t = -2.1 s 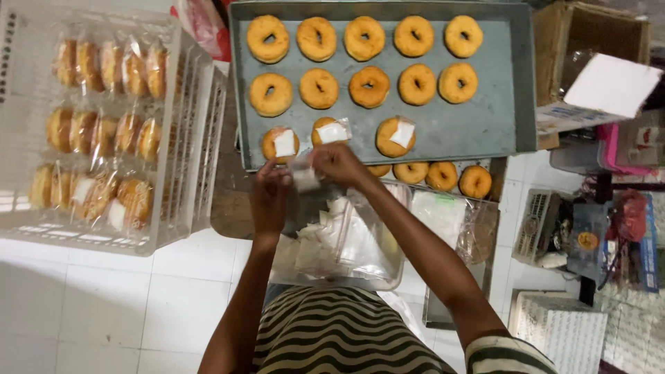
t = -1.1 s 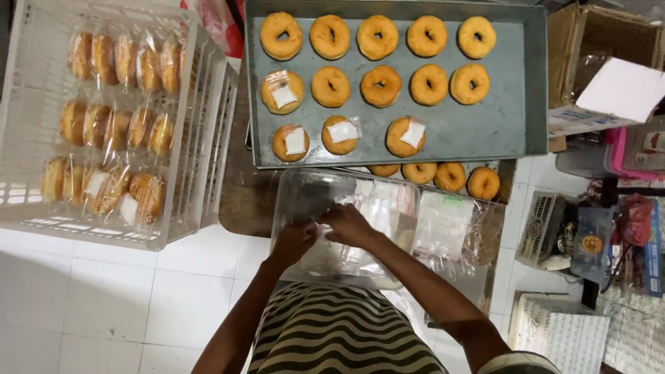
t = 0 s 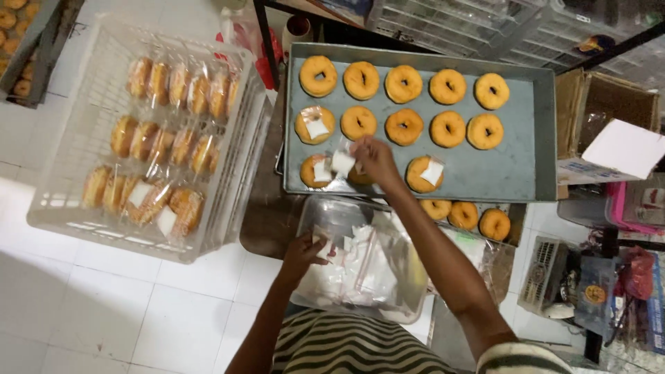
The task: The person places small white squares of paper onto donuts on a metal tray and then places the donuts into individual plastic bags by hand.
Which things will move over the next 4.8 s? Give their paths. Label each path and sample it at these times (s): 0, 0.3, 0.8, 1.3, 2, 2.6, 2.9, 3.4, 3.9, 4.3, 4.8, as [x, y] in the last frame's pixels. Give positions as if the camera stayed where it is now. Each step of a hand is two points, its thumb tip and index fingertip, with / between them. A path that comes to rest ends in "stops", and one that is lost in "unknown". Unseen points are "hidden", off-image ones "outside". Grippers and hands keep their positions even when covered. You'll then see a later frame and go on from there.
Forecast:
small white square packet: [342, 161] [328, 82] [323, 76] stops
small white square packet: [325, 247] [324, 251] [324, 211] [362, 162] [359, 128] stops
small white square packet: hidden hidden hidden hidden hidden [343, 241] [366, 232] [404, 136] [407, 128] stops
left hand: [327, 240]/[323, 244] [317, 243]/[321, 244] [319, 204]/[323, 210] [338, 220]/[338, 211] [336, 264]/[330, 256] [340, 236]/[336, 241] [356, 229]/[354, 227] [309, 273]/[307, 267] [304, 269]/[304, 267] [309, 268]/[308, 268] [319, 253]/[312, 259]
right hand: [360, 146]/[356, 153] [345, 74]/[340, 76] [344, 181]/[338, 188] [374, 151]/[372, 156] [364, 185]/[362, 186] [349, 244]/[347, 242] [377, 211]/[369, 220] [408, 134]/[407, 129] [394, 189]/[391, 182] [328, 277]/[327, 268] [350, 255]/[342, 246]

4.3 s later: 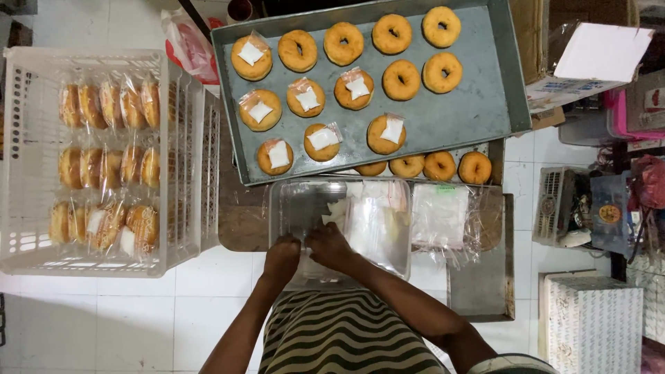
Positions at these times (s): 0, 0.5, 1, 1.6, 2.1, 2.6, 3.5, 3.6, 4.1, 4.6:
small white square packet: hidden [299, 231] [321, 216] [321, 217] [310, 214] [318, 152] [304, 43] stops
small white square packet: hidden hidden hidden hidden hidden [290, 202] [297, 182] [296, 177] [330, 178] [354, 65]
left hand: [294, 249]/[293, 250] [294, 233]/[289, 241] [302, 223]/[301, 225] [308, 217]/[307, 217] [303, 222]/[305, 224] [294, 215]/[295, 210] [285, 180]/[287, 184] [286, 176]/[284, 180] [320, 167]/[321, 178] [311, 219]/[311, 211]
right hand: [312, 254]/[310, 246] [329, 229]/[319, 221] [331, 206]/[330, 202] [321, 212]/[322, 202] [319, 213]/[320, 212] [328, 143]/[332, 151] [314, 72]/[308, 71] [319, 132]/[322, 142] [331, 170]/[331, 170] [369, 56]/[362, 57]

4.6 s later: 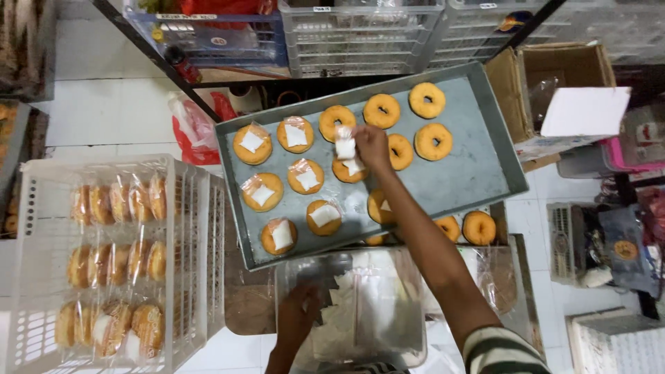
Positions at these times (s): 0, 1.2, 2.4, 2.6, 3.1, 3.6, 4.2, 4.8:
small white square packet: [345, 144] [339, 125] stops
small white square packet: hidden hidden [364, 293] [370, 284] [394, 154] [400, 154] stops
left hand: [317, 299]/[316, 290] [348, 282]/[340, 272] [358, 289]/[368, 296] [356, 284]/[364, 285] [337, 310]/[327, 291] [341, 284]/[341, 274] [343, 306]/[338, 294] [334, 302]/[331, 288]
right hand: [358, 134]/[352, 135] [383, 268]/[374, 262] [368, 285]/[367, 284] [378, 270]/[376, 272] [406, 143]/[400, 143] [421, 183]/[415, 178] [393, 281]/[385, 272] [389, 286]/[380, 278]

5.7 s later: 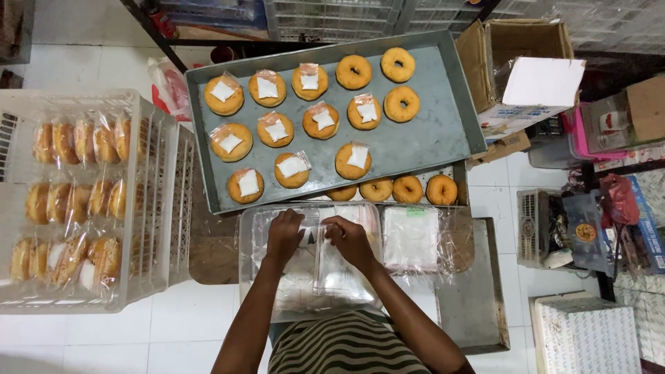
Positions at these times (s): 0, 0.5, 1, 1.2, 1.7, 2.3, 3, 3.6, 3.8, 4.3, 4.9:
small white square packet: hidden [318, 234] [314, 236] [315, 237] [323, 233] [405, 101] stops
small white square packet: hidden hidden hidden hidden hidden hidden hidden [304, 229] [307, 238] [317, 233] [323, 212]
left hand: [303, 231]/[303, 218] [305, 241]/[305, 240] [310, 244]/[310, 240] [309, 240]/[309, 239] [314, 232]/[314, 231] [286, 249]/[276, 237] [286, 226]/[283, 213] [299, 237]/[293, 225] [304, 238]/[298, 229] [312, 234]/[311, 237] [305, 216]/[311, 216]
right hand: [331, 230]/[323, 224] [318, 233]/[313, 220] [320, 235]/[321, 236] [323, 232]/[322, 232] [330, 228]/[328, 226] [419, 98]/[414, 99] [401, 148]/[396, 137] [312, 238]/[311, 227] [314, 237]/[313, 235] [320, 231]/[320, 231] [335, 208]/[335, 208]

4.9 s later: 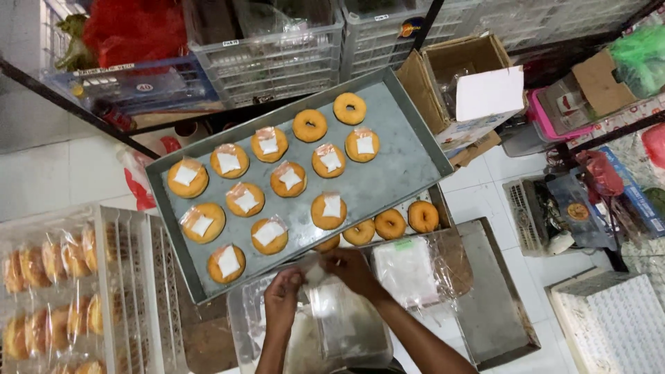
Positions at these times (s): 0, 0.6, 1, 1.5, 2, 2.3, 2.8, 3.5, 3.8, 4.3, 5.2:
small white square packet: [313, 270] [314, 126] stops
small white square packet: hidden hidden hidden [279, 296] [301, 289] [307, 286] [316, 281] [346, 194] [354, 105] stops
left hand: [295, 278]/[302, 275] [276, 333]/[265, 316] [280, 312]/[269, 325] [279, 299]/[274, 299] [296, 297]/[297, 289] [303, 291]/[303, 292] [316, 288]/[314, 289] [310, 279]/[309, 269] [309, 310]/[306, 301] [312, 305]/[313, 308] [316, 307]/[313, 306]
right hand: [324, 263]/[324, 262] [321, 119]/[319, 124] [337, 163]/[330, 153] [317, 266]/[312, 261] [309, 286]/[309, 282] [316, 286]/[318, 283] [324, 281]/[326, 280] [357, 185]/[352, 187] [366, 98]/[362, 97] [375, 102]/[369, 103] [347, 278]/[340, 273]

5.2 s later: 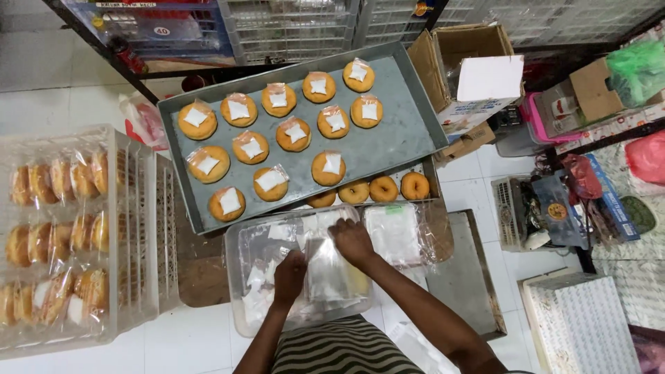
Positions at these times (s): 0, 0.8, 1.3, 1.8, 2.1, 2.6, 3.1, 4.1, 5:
clear plastic bag: hidden hidden hidden [325, 261] [320, 253] [284, 257] [269, 280] [251, 262] [250, 265]
left hand: [306, 260]/[303, 260] [308, 260]/[306, 255] [307, 262]/[303, 252] [311, 266]/[305, 245] [305, 259]/[299, 250] [260, 250]/[274, 233] [256, 256]/[271, 257] [217, 260]/[209, 251] [248, 258]/[253, 255]
right hand: [337, 236]/[331, 231] [326, 244]/[326, 241] [321, 249]/[323, 246] [327, 233]/[326, 231] [332, 216]/[329, 213] [272, 266]/[271, 252] [259, 252]/[259, 246] [267, 237]/[269, 234] [250, 242]/[254, 241]

